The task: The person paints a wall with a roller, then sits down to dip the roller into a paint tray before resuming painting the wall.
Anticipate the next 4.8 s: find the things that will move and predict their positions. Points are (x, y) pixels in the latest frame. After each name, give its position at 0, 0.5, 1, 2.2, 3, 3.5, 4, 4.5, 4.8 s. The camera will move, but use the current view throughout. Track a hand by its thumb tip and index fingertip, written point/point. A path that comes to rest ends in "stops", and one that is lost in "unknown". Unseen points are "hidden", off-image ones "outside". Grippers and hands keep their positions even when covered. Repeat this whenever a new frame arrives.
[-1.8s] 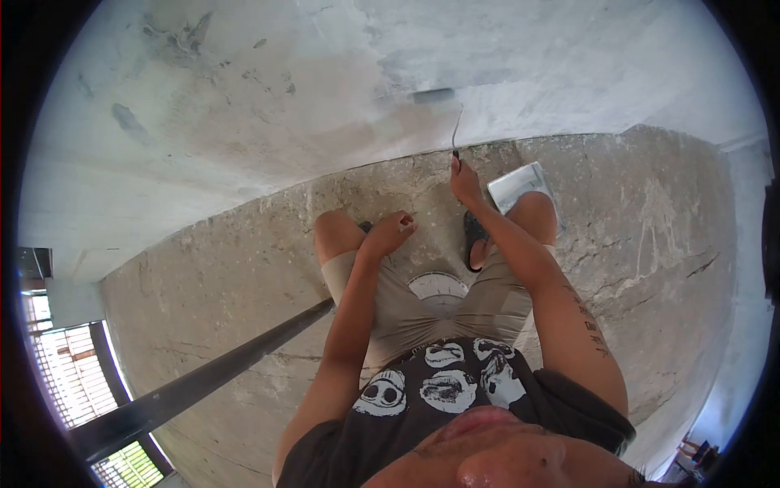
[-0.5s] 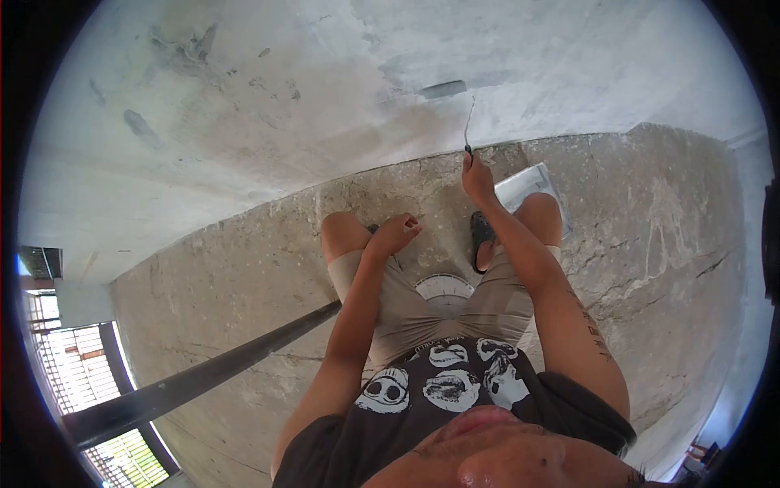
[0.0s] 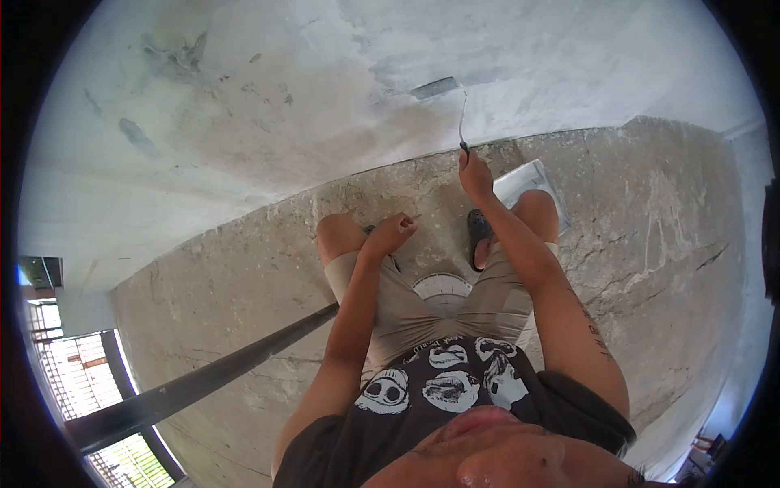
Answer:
small paint roller with black handle: (461, 117) (474, 126) (582, 241) (572, 255) (534, 309) (547, 294) (567, 274) (561, 276) (544, 295)
rectangular paint tray: (528, 193) (528, 193) (528, 193) (541, 218) (550, 263) stops
right hand: (462, 152)/(469, 159) (482, 153)/(484, 164) (564, 261)/(562, 268) (568, 274)/(573, 277) (528, 323)/(520, 330) (544, 304)/(534, 310) (555, 284)/(560, 284) (543, 286)/(543, 291) (521, 316)/(521, 321)

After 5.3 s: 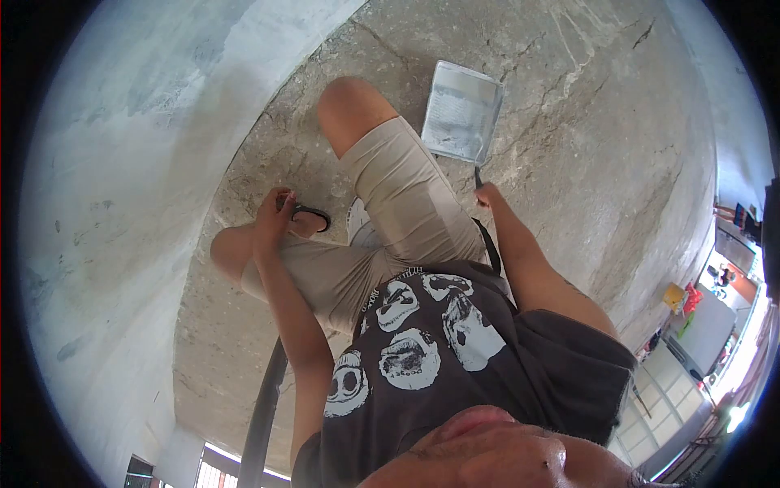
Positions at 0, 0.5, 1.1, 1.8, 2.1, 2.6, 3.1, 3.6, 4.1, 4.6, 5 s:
small paint roller with black handle: (478, 159) (478, 155) (484, 125) (472, 159) (473, 126) (465, 107) (486, 149) (485, 142) (479, 137) (479, 137) (476, 114)
right hand: (473, 191)/(476, 196) (475, 185)/(477, 195) (483, 157)/(483, 162) (474, 190)/(480, 188) (476, 152)/(478, 153) (461, 127)/(462, 136) (482, 178)/(489, 178) (482, 171)/(490, 167) (471, 169)/(478, 162) (478, 163)/(482, 164) (470, 135)/(471, 145)

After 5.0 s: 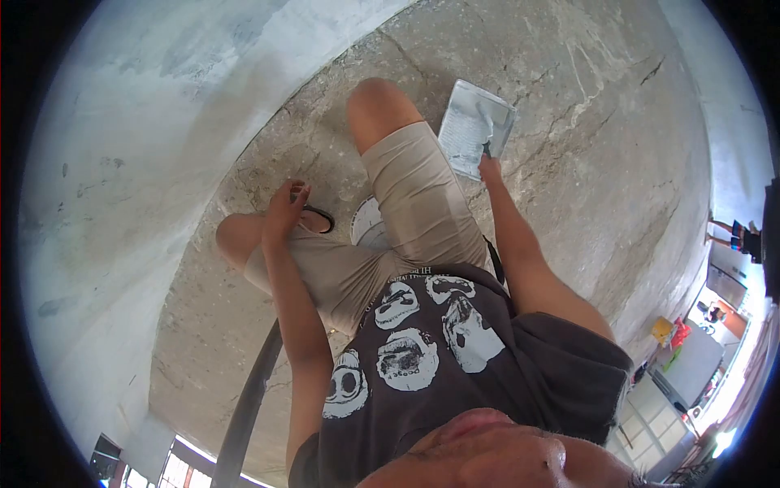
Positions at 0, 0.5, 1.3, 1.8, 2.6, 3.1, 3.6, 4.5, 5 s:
small paint roller with black handle: (489, 134) (513, 5) outside outside (342, 14) (267, 95) (301, 56) (336, 31) (297, 77)
right hand: (480, 154)/(481, 164) (491, 59)/(494, 65) (363, 10)/(360, 21) (342, 30)/(348, 39) (327, 51)/(332, 54) (294, 129)/(298, 125) (333, 73)/(340, 72) (340, 68)/(345, 71) (323, 101)/(328, 98)

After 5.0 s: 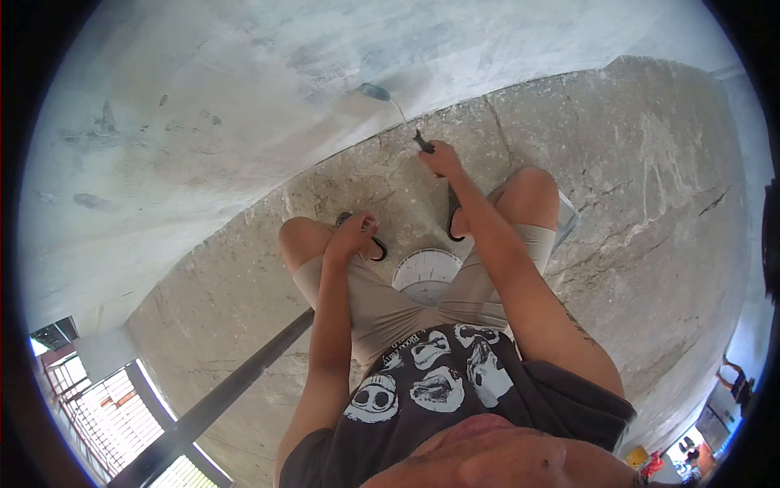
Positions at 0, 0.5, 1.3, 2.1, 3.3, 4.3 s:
small paint roller with black handle: (406, 122) (496, 95) (428, 110) (466, 92) (413, 103) (423, 103)
left hand: (378, 226)/(371, 221) (384, 225)/(377, 218) (380, 226)/(373, 220) (380, 225)/(372, 220) (391, 176)/(382, 169) (399, 179)/(392, 171)
right hand: (421, 154)/(425, 153) (480, 117)/(482, 125) (415, 139)/(418, 144) (450, 108)/(451, 117) (399, 130)/(408, 129) (410, 118)/(423, 120)

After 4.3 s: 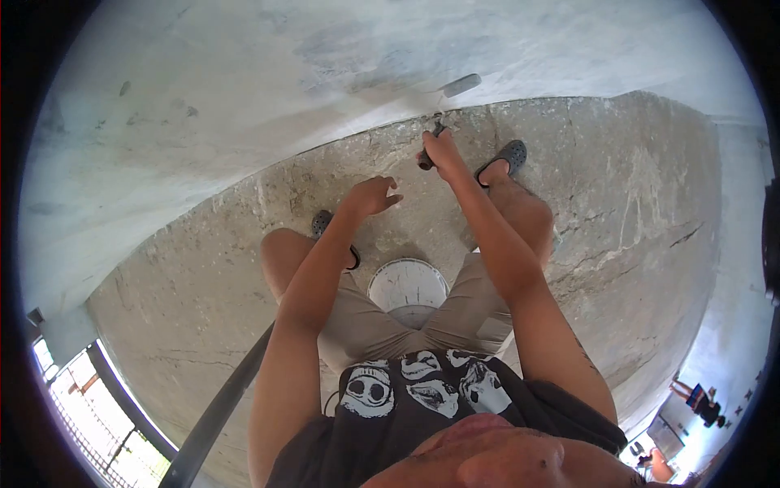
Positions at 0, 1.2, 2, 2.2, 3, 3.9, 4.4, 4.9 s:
small paint roller with black handle: (439, 117) (413, 125) (391, 128) (395, 124) (349, 138) (395, 141) (399, 142) (364, 142)
left hand: (400, 199)/(391, 186) (402, 202)/(392, 192) (398, 206)/(396, 194) (397, 198)/(392, 192) (395, 206)/(387, 204) (398, 200)/(390, 187) (399, 202)/(390, 188) (396, 215)/(390, 209)
right hand: (423, 132)/(434, 134) (400, 155)/(406, 155) (383, 163)/(388, 168) (380, 156)/(386, 155) (344, 198)/(353, 189) (400, 172)/(404, 185) (401, 165)/(403, 173) (368, 174)/(372, 181)

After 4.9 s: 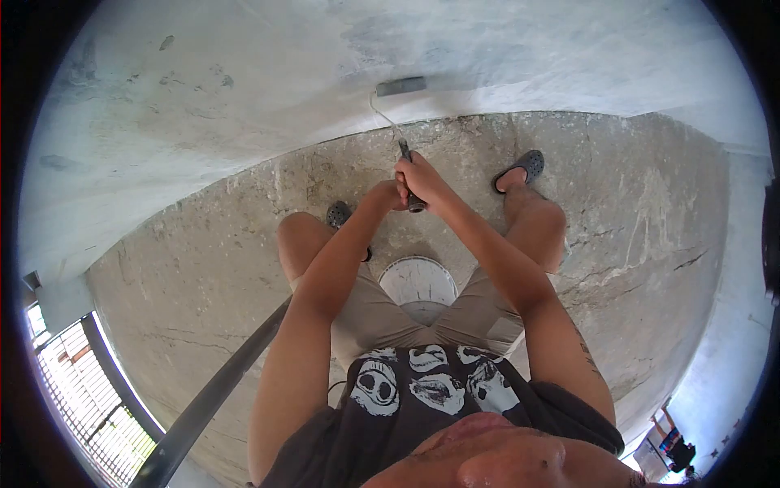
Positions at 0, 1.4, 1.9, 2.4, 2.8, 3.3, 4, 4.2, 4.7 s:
small paint roller with black handle: (397, 132) (373, 132) (379, 134) (391, 136) (392, 139) (392, 141) (398, 139) (402, 142) (431, 134)
left hand: (417, 209)/(411, 204) (427, 213)/(420, 194) (474, 398)/(483, 390) (465, 377)/(454, 363) (462, 385)/(467, 367) outside outside outside outside
right hand: (398, 164)/(401, 171) (367, 158)/(370, 168) (378, 158)/(384, 167) (390, 163)/(397, 173) (391, 164)/(398, 173) (390, 167)/(397, 176) (394, 169)/(401, 178) (398, 168)/(404, 176) (420, 154)/(421, 160)

